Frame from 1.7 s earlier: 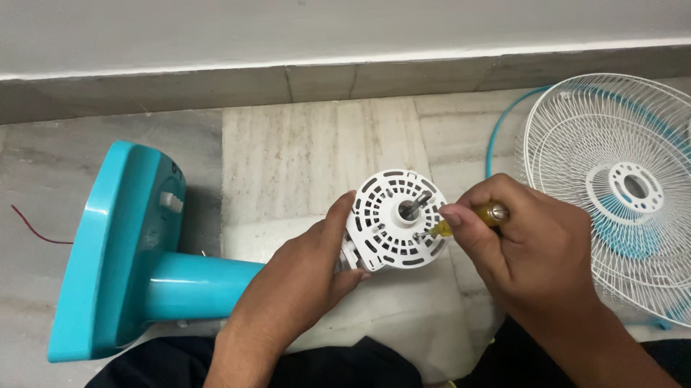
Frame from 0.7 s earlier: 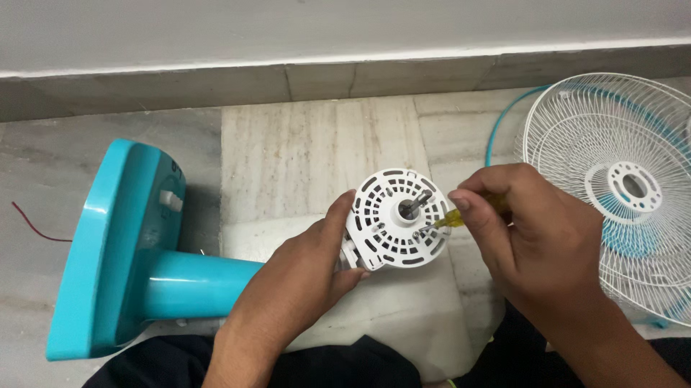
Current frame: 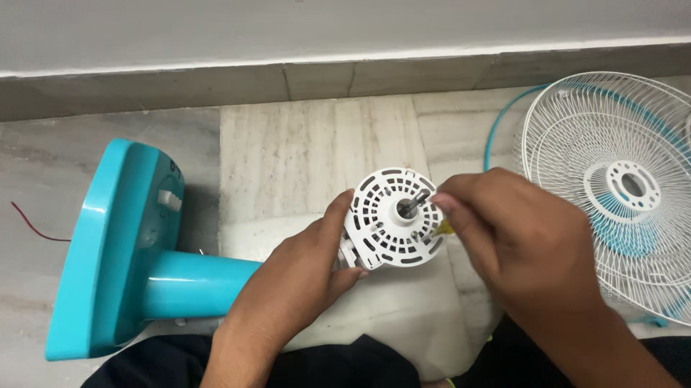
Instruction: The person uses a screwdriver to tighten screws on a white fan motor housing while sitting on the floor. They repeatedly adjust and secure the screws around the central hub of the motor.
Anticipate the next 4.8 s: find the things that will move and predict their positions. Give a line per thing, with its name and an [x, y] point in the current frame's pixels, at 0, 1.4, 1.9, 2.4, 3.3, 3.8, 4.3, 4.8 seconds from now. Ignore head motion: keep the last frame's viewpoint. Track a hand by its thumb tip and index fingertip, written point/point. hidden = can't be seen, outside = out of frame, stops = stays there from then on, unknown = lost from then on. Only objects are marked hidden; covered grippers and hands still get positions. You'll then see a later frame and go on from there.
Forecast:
right hand: [440, 204]/[446, 194] [470, 218]/[455, 200] [416, 239]/[413, 226] [422, 243]/[415, 225] [418, 234]/[420, 229] [421, 232]/[424, 228] [421, 238]/[418, 227] [459, 197]/[443, 191]

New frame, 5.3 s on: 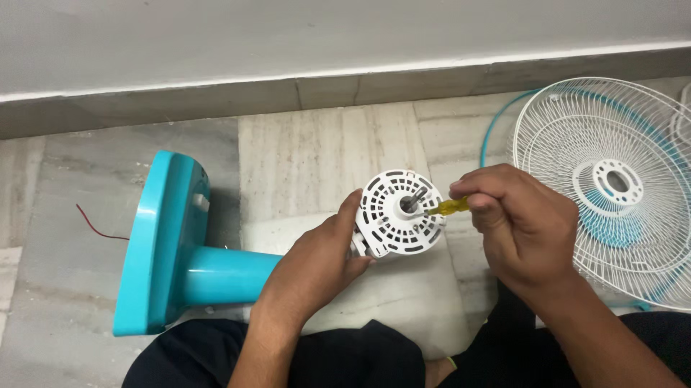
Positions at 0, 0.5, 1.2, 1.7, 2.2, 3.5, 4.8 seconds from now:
yellow-handled screwdriver: [451, 206] [449, 210] [443, 208] [436, 205] [441, 206] [444, 200] [417, 129]
right hand: [462, 192]/[457, 187] [455, 191]/[454, 191] [450, 215]/[427, 185] [447, 200]/[430, 167] [438, 204]/[438, 170] [446, 201]/[458, 181] [448, 159]/[450, 154]

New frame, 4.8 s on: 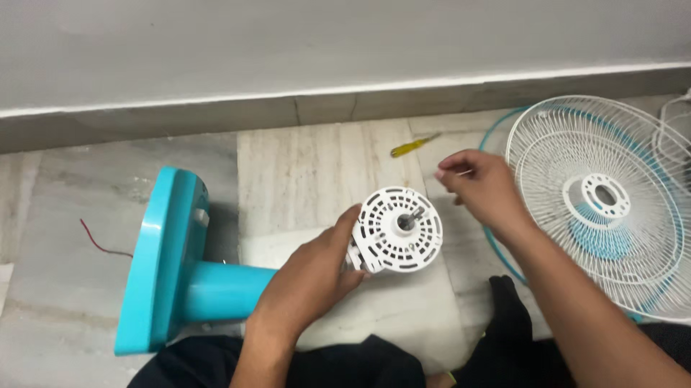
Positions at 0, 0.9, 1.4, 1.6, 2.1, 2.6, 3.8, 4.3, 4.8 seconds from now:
yellow-handled screwdriver: [411, 147] [421, 166] [470, 223] [448, 219] [443, 221] [437, 219] [443, 230] [436, 231] [435, 225]
right hand: [442, 176]/[443, 171] [424, 174]/[411, 153] [462, 234]/[498, 184] [441, 233]/[466, 192] [439, 235]/[458, 192] [447, 228]/[451, 189] [460, 227]/[473, 209] [448, 229]/[453, 202] [452, 227]/[448, 203]

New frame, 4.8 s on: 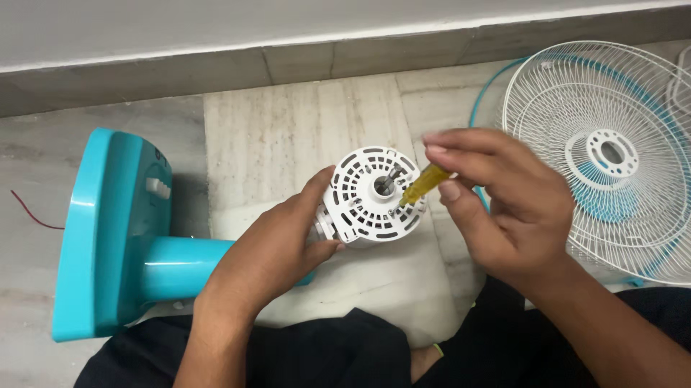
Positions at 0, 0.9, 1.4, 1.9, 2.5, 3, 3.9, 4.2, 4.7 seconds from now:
yellow-handled screwdriver: [423, 184] [412, 189] [407, 194] [419, 196] [411, 192] [414, 194] [426, 190] [425, 185] [417, 185]
right hand: [444, 188]/[439, 159] [425, 192]/[421, 164] [422, 199]/[419, 172] [419, 205]/[439, 179] [417, 198]/[415, 171] [429, 198]/[420, 172] [438, 193]/[423, 164] [437, 193]/[415, 156] [424, 188]/[409, 158]

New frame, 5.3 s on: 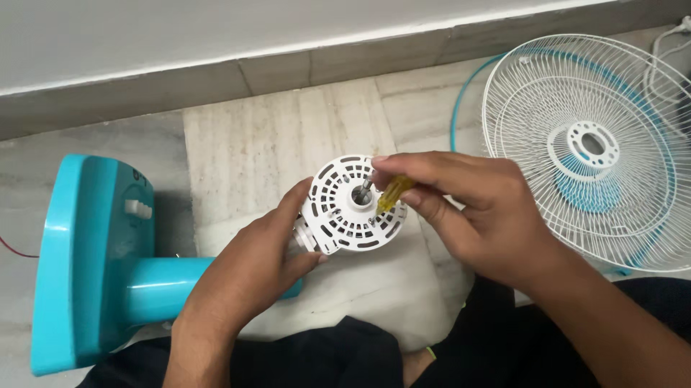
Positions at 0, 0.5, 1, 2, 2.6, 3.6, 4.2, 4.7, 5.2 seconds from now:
yellow-handled screwdriver: [393, 194] [404, 202] [398, 182] [395, 179] [393, 179] [398, 179] [398, 178] [407, 185] [408, 185]
right hand: [401, 196]/[376, 162] [382, 213]/[392, 188] [399, 188]/[378, 143] [396, 192]/[372, 140] [389, 186]/[387, 152] [400, 179]/[385, 153] [389, 181]/[399, 156] [411, 189]/[396, 156] [389, 188]/[401, 172]

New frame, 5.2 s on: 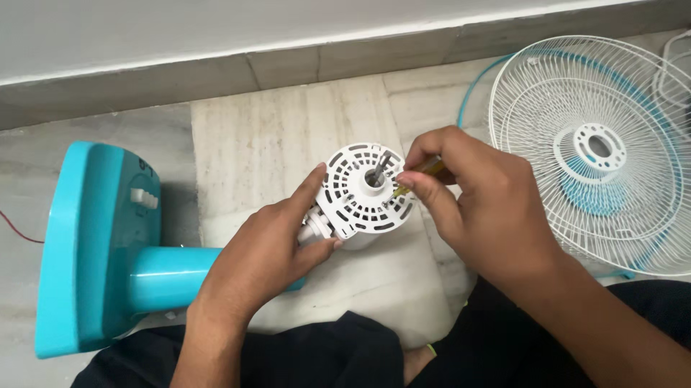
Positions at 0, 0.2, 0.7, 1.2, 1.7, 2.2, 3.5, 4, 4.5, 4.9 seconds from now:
yellow-handled screwdriver: [421, 176] [418, 176] [417, 177] [415, 171] [449, 171] [324, 236] outside outside outside outside
teal fan body with white motor housing: [366, 190] [365, 190] [368, 191] [369, 197] [364, 193] [387, 130] stops
left hand: [334, 246]/[325, 162] [336, 247]/[326, 161] [335, 248]/[324, 161] [337, 254]/[328, 165] [321, 262]/[304, 175] [183, 307]/[152, 254] outside outside outside outside
right hand: [403, 179]/[414, 163] [402, 186]/[408, 163] [409, 184]/[412, 165] [392, 175]/[410, 160] [434, 169]/[435, 155] [285, 253]/[284, 232] outside outside outside outside

